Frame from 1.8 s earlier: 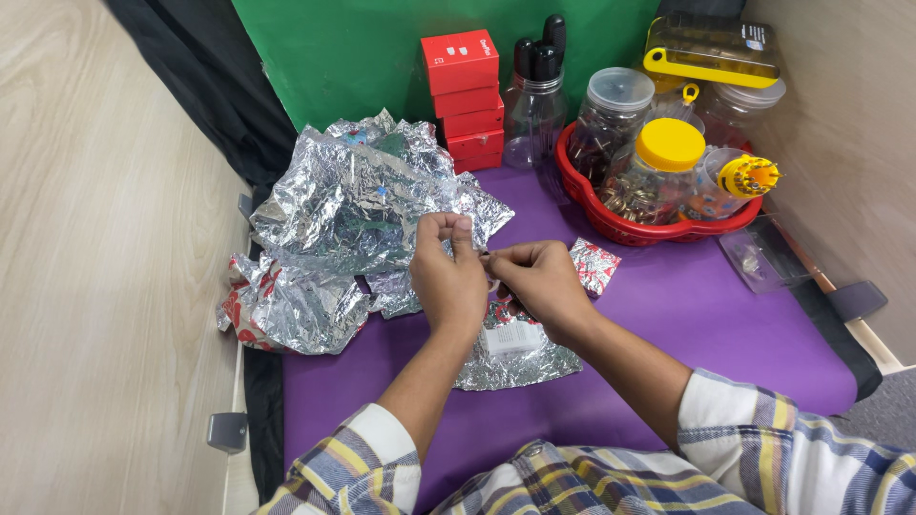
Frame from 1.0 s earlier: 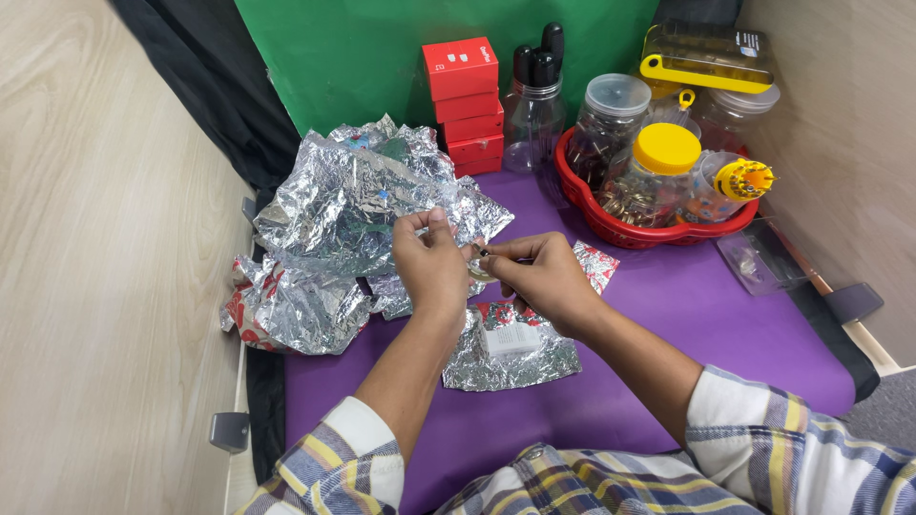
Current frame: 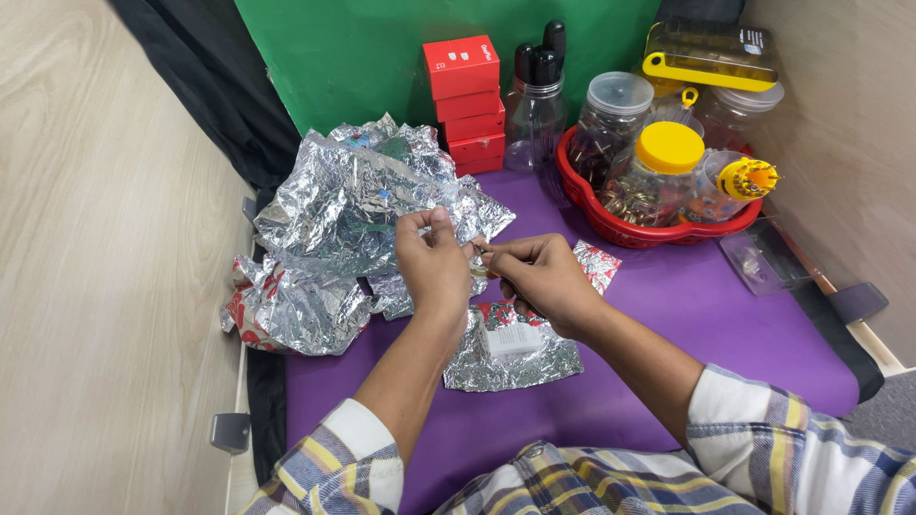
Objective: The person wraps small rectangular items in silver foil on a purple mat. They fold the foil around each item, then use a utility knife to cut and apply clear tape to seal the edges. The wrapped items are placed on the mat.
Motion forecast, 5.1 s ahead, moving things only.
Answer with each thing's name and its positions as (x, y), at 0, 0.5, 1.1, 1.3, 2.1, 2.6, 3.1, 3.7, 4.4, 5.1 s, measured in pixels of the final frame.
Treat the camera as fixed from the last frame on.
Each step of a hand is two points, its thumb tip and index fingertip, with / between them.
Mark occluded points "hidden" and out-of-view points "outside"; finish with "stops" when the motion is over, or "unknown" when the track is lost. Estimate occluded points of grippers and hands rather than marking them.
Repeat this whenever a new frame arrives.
black and orange cutting tool: (490, 255) hidden hidden hidden (550, 271) (562, 258) (582, 269) (587, 319) (577, 345) (576, 347)
roll of clear tape: (479, 269) (479, 265) hidden hidden (501, 256) (509, 254) hidden hidden hidden hidden
silver foil sheet with red print: (512, 349) (512, 349) (512, 349) (512, 349) (512, 349) (512, 349) (512, 349) (520, 343) (545, 326) (543, 328)
small white rectangular item: (512, 339) (512, 339) (512, 339) (512, 339) (512, 339) (512, 339) (512, 339) (512, 339) (537, 326) (540, 326)
short strip of clear tape: hidden hidden hidden hidden hidden (516, 218) (529, 222) (541, 268) hidden hidden
left hand: (443, 209)/(443, 217) (441, 208)/(441, 214) (470, 219)/(469, 231) (475, 222)/(476, 233) (484, 194)/(484, 202) (513, 202)/(513, 210) (491, 226)/(488, 190) (483, 365)/(487, 303) (515, 343)/(505, 290) (508, 351)/(506, 319)
right hand: (490, 258)/(477, 265) (490, 256)/(480, 265) (493, 259)/(483, 269) (491, 256)/(483, 271) (529, 231)/(526, 234) (530, 224)/(534, 218) (548, 236)/(562, 233) (557, 287)/(566, 279) (539, 319)/(555, 312) (533, 324)/(554, 324)

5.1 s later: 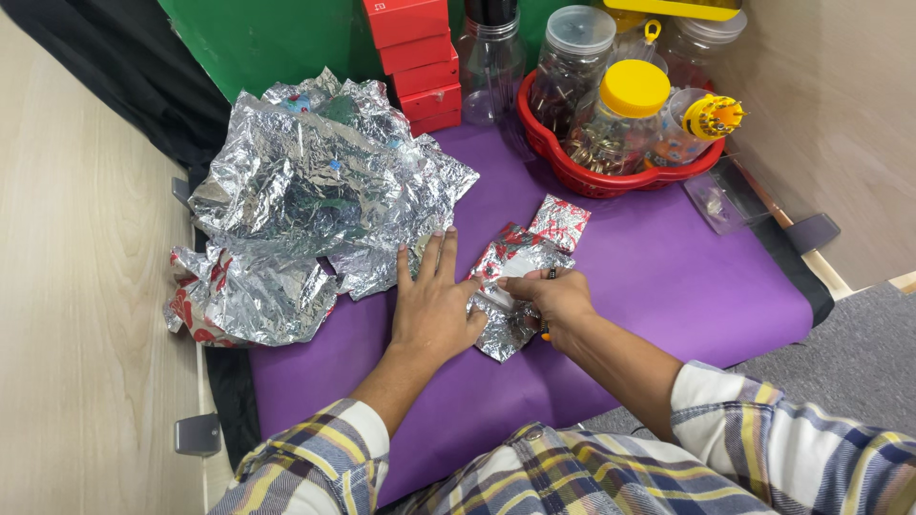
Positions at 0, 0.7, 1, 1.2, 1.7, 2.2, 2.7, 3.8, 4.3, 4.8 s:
black and orange cutting tool: (548, 303) (541, 305) (543, 303) (547, 285) (484, 258) (445, 287) (312, 427) (271, 462) (402, 375) (493, 312)
roll of clear tape: hidden hidden hidden hidden (437, 234) (393, 262) (268, 424) (232, 432) (344, 346) (437, 281)
silver foil sheet with red print: (512, 290) (510, 291) (511, 292) (499, 288) (454, 355) stops
small white rectangular item: (511, 286) (515, 276) (516, 275) (505, 277) (489, 291) (471, 307) (449, 325) stops
left hand: (479, 314)/(475, 281) (474, 315)/(474, 282) (470, 315)/(474, 283) (457, 277)/(463, 240) (415, 222)/(415, 176) (365, 249)/(347, 212) (162, 459)/(180, 459) outside (305, 333)/(316, 306) (420, 260)/(426, 262)
right hand: (503, 284)/(525, 282) (499, 284)/(523, 295) (505, 287)/(523, 294) (512, 269)/(524, 275) (428, 250)/(432, 217) (394, 285)/(383, 241) (251, 443)/(238, 412) (206, 430)/(212, 414) (334, 375)/(366, 334) (431, 305)/(444, 300)

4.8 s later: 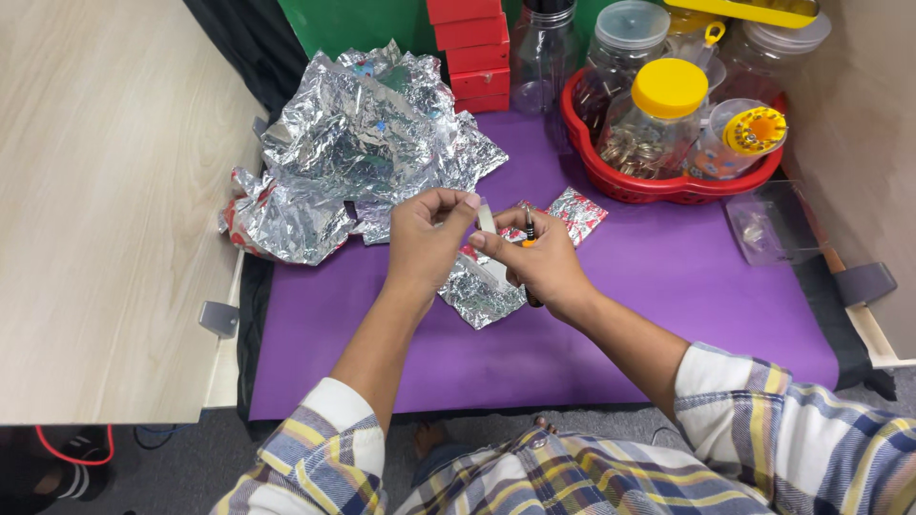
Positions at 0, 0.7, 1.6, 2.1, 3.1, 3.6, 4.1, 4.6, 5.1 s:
roll of clear tape: (485, 220) (498, 216) (490, 212) (492, 197) (482, 228) (486, 224) (490, 231) (493, 248) (492, 249)
short strip of clear tape: hidden hidden hidden hidden (472, 184) (491, 192) (499, 204) hidden hidden
left hand: (473, 199)/(477, 204) (462, 170)/(465, 177) (438, 171)/(442, 179) (473, 167)/(457, 148) (483, 225)/(464, 174) (490, 223)/(484, 172) (493, 223)/(496, 191) (490, 193)/(485, 195) (476, 182)/(472, 188)
right hand: (477, 238)/(489, 241) (495, 213)/(514, 241) (504, 205)/(507, 234) (495, 222)/(503, 237) (502, 227)/(491, 227) (507, 230)/(498, 217) (504, 225)/(497, 228) (496, 225)/(496, 232) (500, 222)/(504, 229)

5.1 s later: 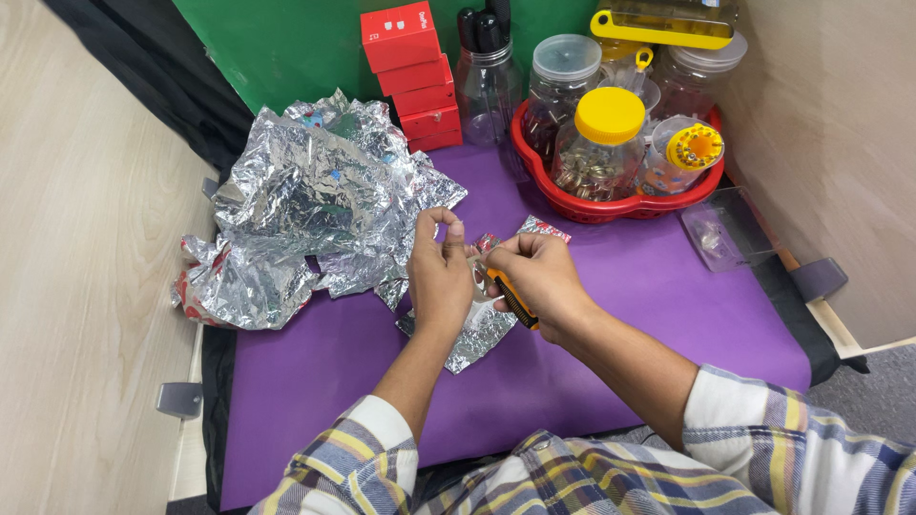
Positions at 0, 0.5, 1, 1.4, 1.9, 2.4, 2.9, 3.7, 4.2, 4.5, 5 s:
black and orange cutting tool: (510, 295) (508, 297) (512, 295) (513, 286) (534, 269) (558, 267) (561, 279) (489, 281) (374, 343) (291, 379) (142, 459)
roll of clear tape: (481, 283) (478, 278) (485, 278) (490, 277) (498, 289) hidden hidden hidden (461, 266) stops
short strip of clear tape: hidden hidden hidden hidden (490, 240) (512, 221) (518, 233) (448, 216) (321, 290) (225, 356) hidden
left hand: (461, 219)/(457, 224) (464, 220)/(460, 227) (483, 222)/(482, 230) (465, 213)/(464, 217) (478, 216)/(475, 221) (459, 237)/(447, 203) (446, 245)/(440, 216) (440, 268)/(445, 262) (314, 339)/(320, 327) (230, 380)/(236, 365) (72, 444)/(77, 420)
right hand: (488, 256)/(492, 263) (479, 251)/(487, 267) (489, 249)/(496, 264) (498, 243)/(496, 252) (494, 238)/(492, 234) (519, 243)/(518, 247) (521, 261)/(525, 259) (450, 257)/(447, 235) (331, 329)/(325, 307) (267, 383)/(240, 365) (104, 461)/(87, 431)

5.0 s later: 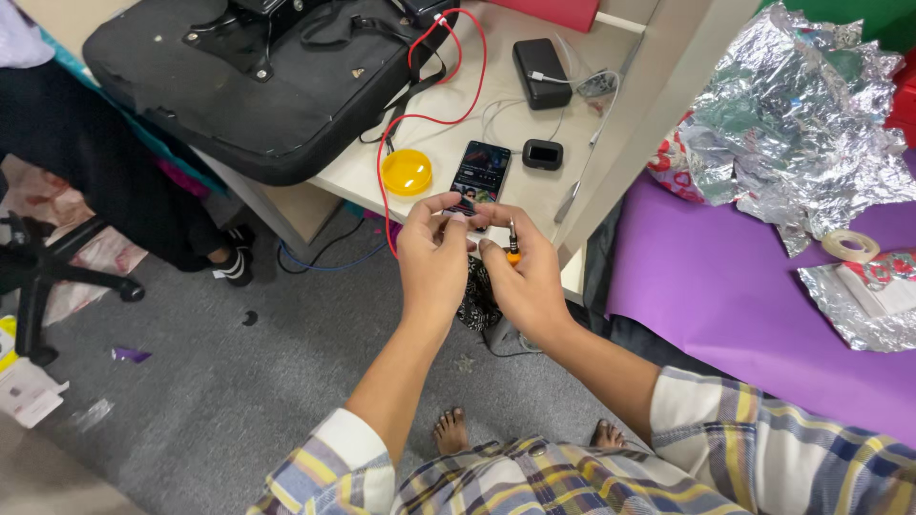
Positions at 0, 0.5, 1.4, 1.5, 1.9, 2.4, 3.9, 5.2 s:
black and orange cutting tool: (514, 257) (469, 232) (475, 246) (473, 246) (470, 249) (474, 251) (552, 389) outside
silver foil sheet with red print: (869, 300) (869, 300) (869, 300) (869, 300) (869, 300) (869, 300) (869, 300) (862, 277)
small white rectangular item: (886, 293) (886, 293) (886, 293) (886, 293) (886, 293) (886, 293) (886, 293) (875, 270)
left hand: (459, 218)/(460, 200) (392, 202)/(394, 155) (412, 206)/(420, 162) (411, 208)/(419, 163) (398, 211)/(407, 164) (382, 239)/(403, 211) (445, 355)/(468, 379) (866, 289)/(854, 256)
right hand: (486, 244)/(481, 213) (454, 235)/(462, 184) (459, 248)/(467, 198) (458, 248)/(467, 199) (453, 250)/(463, 202) (459, 254)/(465, 209) (515, 373)/(499, 343) outside

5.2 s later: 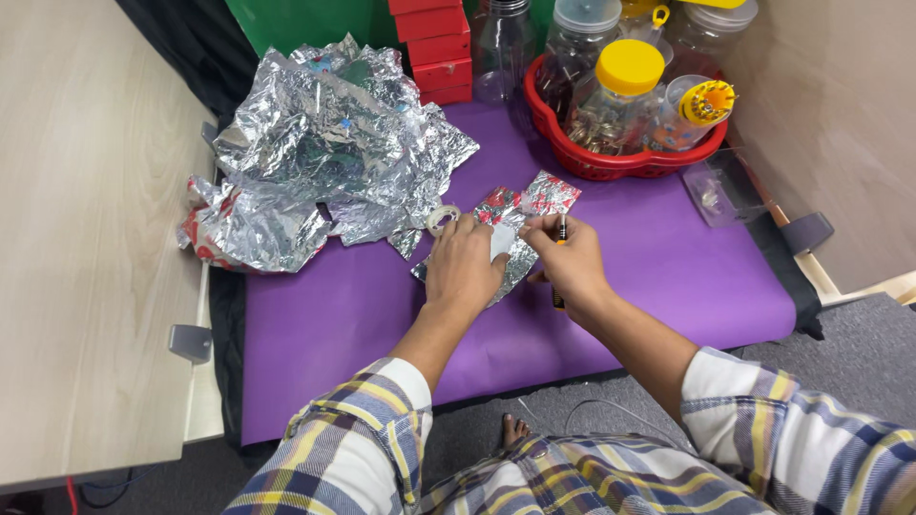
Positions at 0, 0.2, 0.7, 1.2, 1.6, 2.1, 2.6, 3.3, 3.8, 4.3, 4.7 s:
black and orange cutting tool: (560, 257) (550, 250) (539, 254) (539, 259) (541, 259) (545, 257) (550, 264) (546, 261) (541, 260) (546, 237) (556, 259)
silver foil sheet with red print: (494, 252) (486, 246) (489, 260) (488, 265) (490, 269) (493, 268) (498, 270) (495, 270) (492, 268) (474, 243) (487, 226)
small white rectangular item: (502, 242) (497, 234) (499, 246) (495, 250) (498, 253) (500, 252) (498, 252) (495, 248) (490, 248) (479, 229) (486, 204)
left hand: (504, 259)/(488, 235) (489, 262)/(480, 238) (491, 270)/(482, 234) (491, 278)/(478, 232) (492, 277)/(484, 227) (491, 276)/(484, 233) (494, 276)/(487, 231) (493, 277)/(485, 222) (500, 273)/(480, 213) (473, 213)/(464, 191) (467, 196)/(471, 186)
right hand: (524, 228)/(527, 230) (516, 217)/(517, 231) (496, 221)/(503, 233) (493, 230)/(510, 242) (495, 231)/(510, 242) (500, 234)/(513, 243) (506, 244)/(519, 249) (496, 228)/(510, 246) (495, 239)/(509, 243) (496, 206)/(507, 210) (525, 190)/(525, 214)

